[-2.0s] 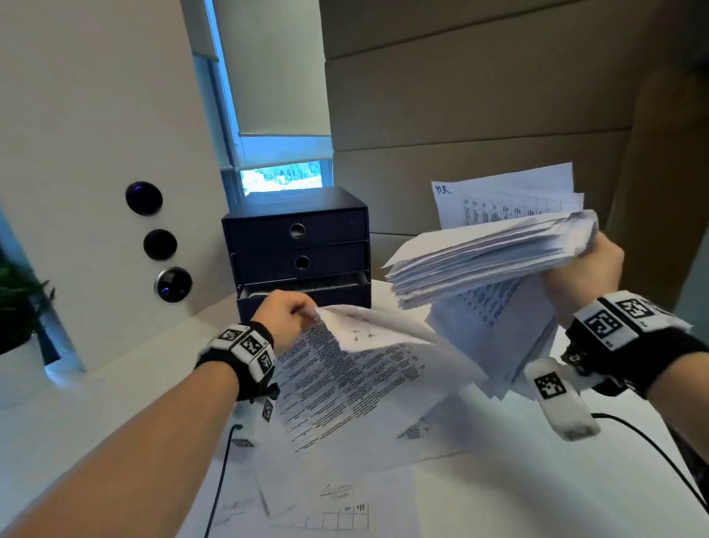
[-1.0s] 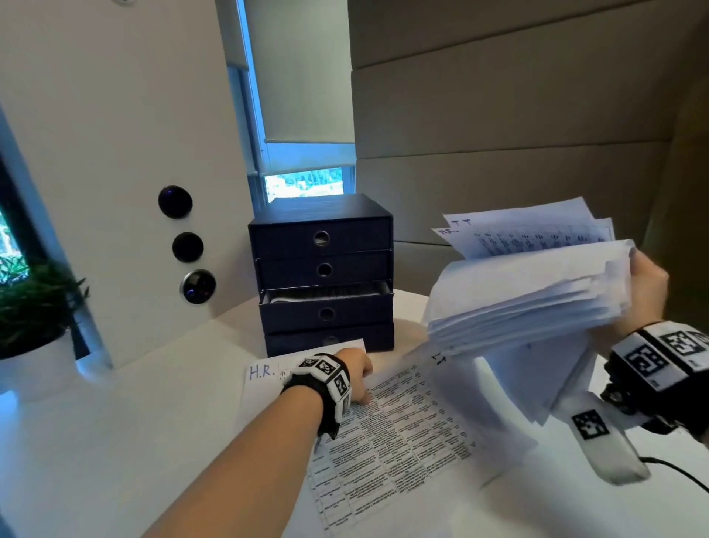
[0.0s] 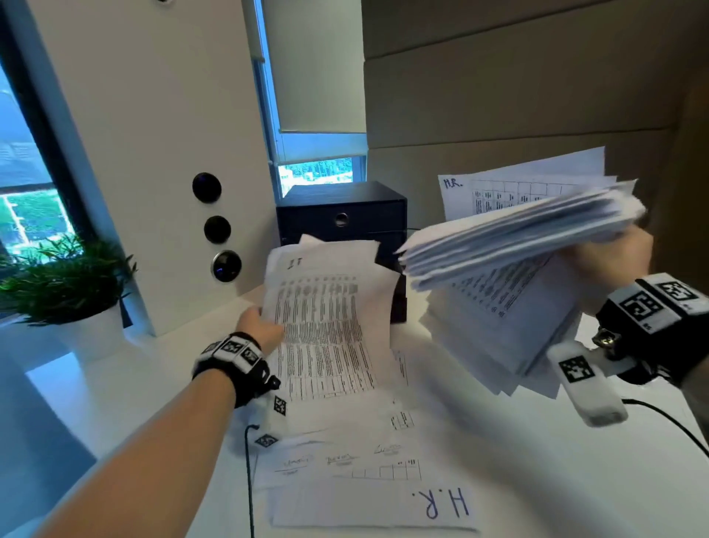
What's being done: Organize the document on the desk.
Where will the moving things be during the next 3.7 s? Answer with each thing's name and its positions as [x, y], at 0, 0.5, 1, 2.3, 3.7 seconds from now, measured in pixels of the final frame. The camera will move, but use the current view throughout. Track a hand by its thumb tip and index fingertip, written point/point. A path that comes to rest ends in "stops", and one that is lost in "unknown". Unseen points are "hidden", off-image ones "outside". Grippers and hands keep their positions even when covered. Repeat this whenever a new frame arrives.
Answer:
thick stack of printed papers: [518, 261] [477, 288] [428, 335] [387, 324] [360, 334]
printed sheets marked IT: [329, 333] [348, 372] [313, 341] [301, 309] hidden
left hand: [281, 330]/[276, 320] [308, 366]/[289, 367] [313, 338]/[315, 319] [300, 307]/[302, 303] [341, 272]/[349, 272]
right hand: [561, 234]/[568, 232] [517, 266]/[524, 263] [469, 313]/[464, 304] [432, 295]/[435, 282] [417, 299]/[383, 301]

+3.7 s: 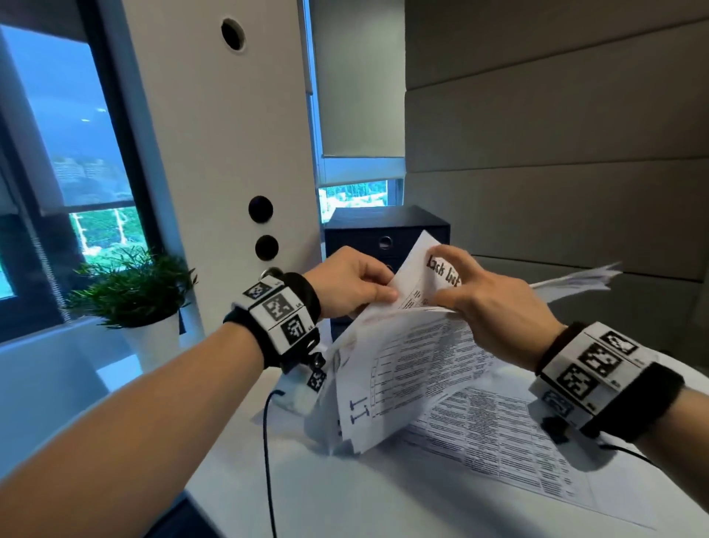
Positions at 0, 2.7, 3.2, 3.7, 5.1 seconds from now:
thick stack of printed papers: [410, 355] hidden hidden [516, 308] [446, 344]
printed sheets marked H.R.: [510, 444] [496, 453] [455, 427] [417, 402] [418, 264]
left hand: [393, 294]/[401, 294] [458, 458]/[431, 389] unknown

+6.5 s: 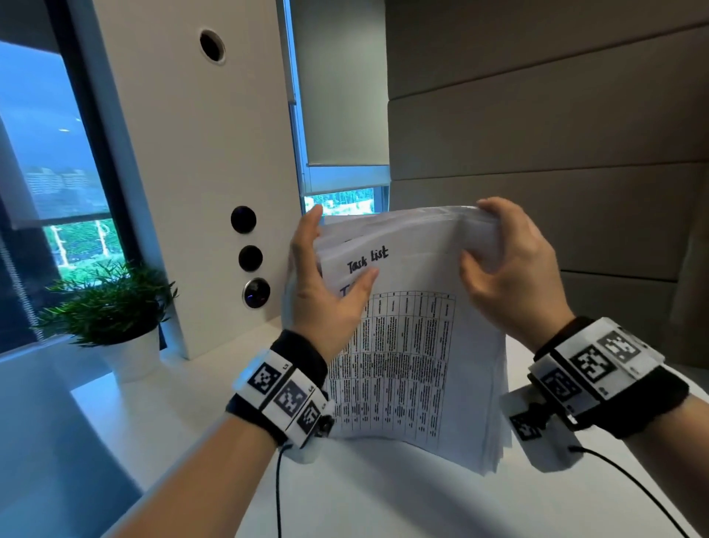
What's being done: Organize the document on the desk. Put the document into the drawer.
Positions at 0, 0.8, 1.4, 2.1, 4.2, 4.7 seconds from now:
thick stack of printed papers: [408, 333] [409, 333] [419, 333] [446, 391] [403, 351] [398, 310]
left hand: [374, 268]/[321, 212] [372, 322]/[350, 306] [371, 324]/[365, 320] [400, 381]/[390, 372] [336, 313]/[345, 316] [350, 329]/[344, 324]
right hand: [467, 250]/[481, 202] [445, 336]/[454, 316] [444, 356]/[460, 319] [504, 399]/[499, 395] [456, 351]/[459, 358] [442, 326]/[425, 326]

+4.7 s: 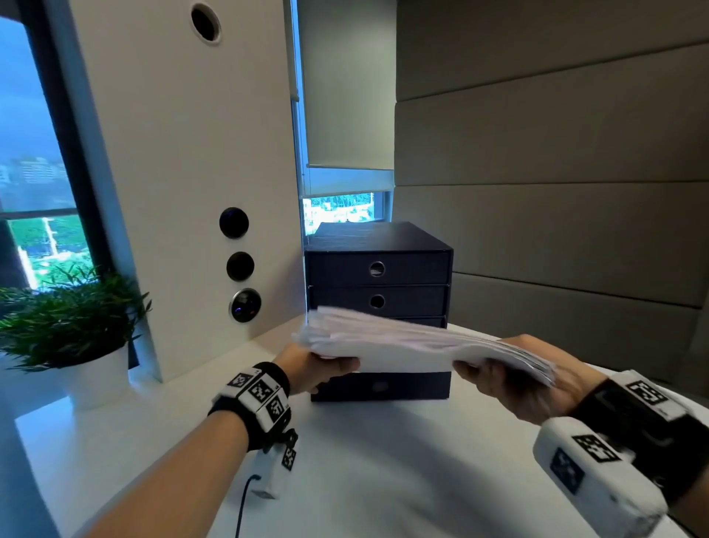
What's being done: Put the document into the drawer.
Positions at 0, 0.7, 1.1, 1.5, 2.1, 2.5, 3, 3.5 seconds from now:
thick stack of printed papers: [415, 344] [422, 328] [396, 391] [410, 425] [426, 363] [415, 359] [419, 452] [425, 360]
left hand: [354, 361]/[347, 355] [347, 347]/[348, 357] [347, 364]/[349, 378] [331, 389]/[350, 362] [377, 335]/[298, 287] [359, 328]/[340, 309] [326, 401]/[325, 376] [320, 357]/[336, 345]
right hand: [480, 378]/[450, 369] [475, 342]/[459, 348] [462, 378]/[463, 381] [474, 413]/[468, 411] [471, 359]/[505, 316] [472, 371]/[487, 333] [483, 441]/[483, 435] [505, 386]/[485, 377]

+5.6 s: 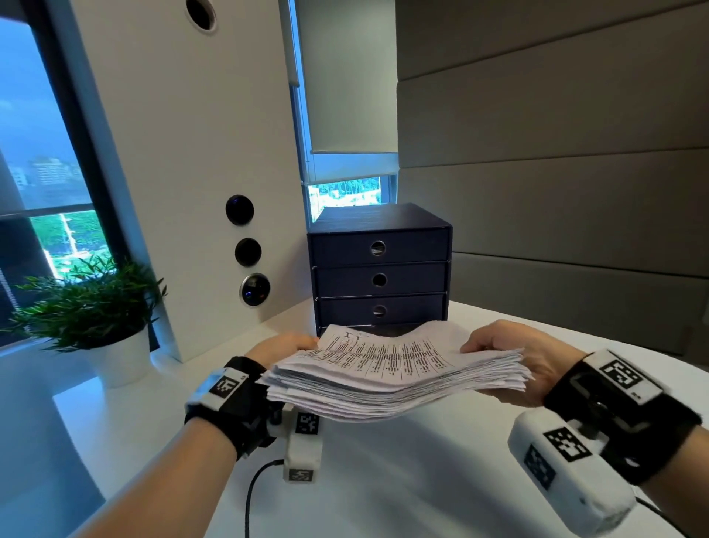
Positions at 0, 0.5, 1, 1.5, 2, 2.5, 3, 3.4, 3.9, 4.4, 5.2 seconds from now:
thick stack of printed papers: [393, 372] [386, 338] [390, 334] [407, 355] [402, 347] [380, 336] [384, 344] [380, 346] [385, 333] [381, 338] hidden
navy bottom drawer with ring pull: [381, 359] [381, 359] [381, 359] [381, 359] [381, 359] [381, 359] [381, 359] [381, 359] [381, 359] [381, 359] [380, 339]
left hand: [319, 341]/[322, 348] [305, 327]/[323, 324] [273, 353]/[288, 331] [354, 341]/[343, 337] [337, 331]/[338, 342] [314, 341]/[318, 341] [314, 338]/[317, 343] [311, 337]/[315, 340] [338, 337]/[341, 335] [344, 340]/[341, 343] [345, 345]/[317, 336]
right hand: [460, 353]/[458, 356] [440, 342]/[422, 333] [450, 323]/[425, 326] [492, 351]/[451, 340] [469, 348]/[438, 336] [425, 339]/[413, 336] [419, 326]/[418, 312] [420, 332]/[421, 335] [433, 335]/[423, 332] [429, 336]/[416, 340] [424, 350]/[436, 333]

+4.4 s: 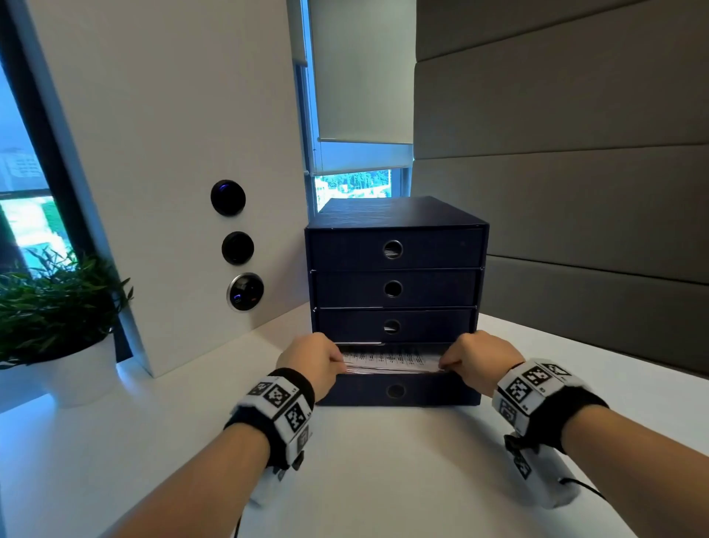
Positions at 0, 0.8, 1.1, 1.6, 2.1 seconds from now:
navy bottom drawer with ring pull: [395, 390] [391, 362] [391, 361] stops
left hand: [346, 362]/[342, 365] [348, 365]/[314, 351] [347, 368]/[319, 340] [339, 354]/[309, 340] [331, 319]/[325, 324]
right hand: [453, 361]/[436, 365] [445, 376]/[460, 354] [449, 369]/[461, 356] [457, 356]/[471, 359] [462, 315]/[467, 328]

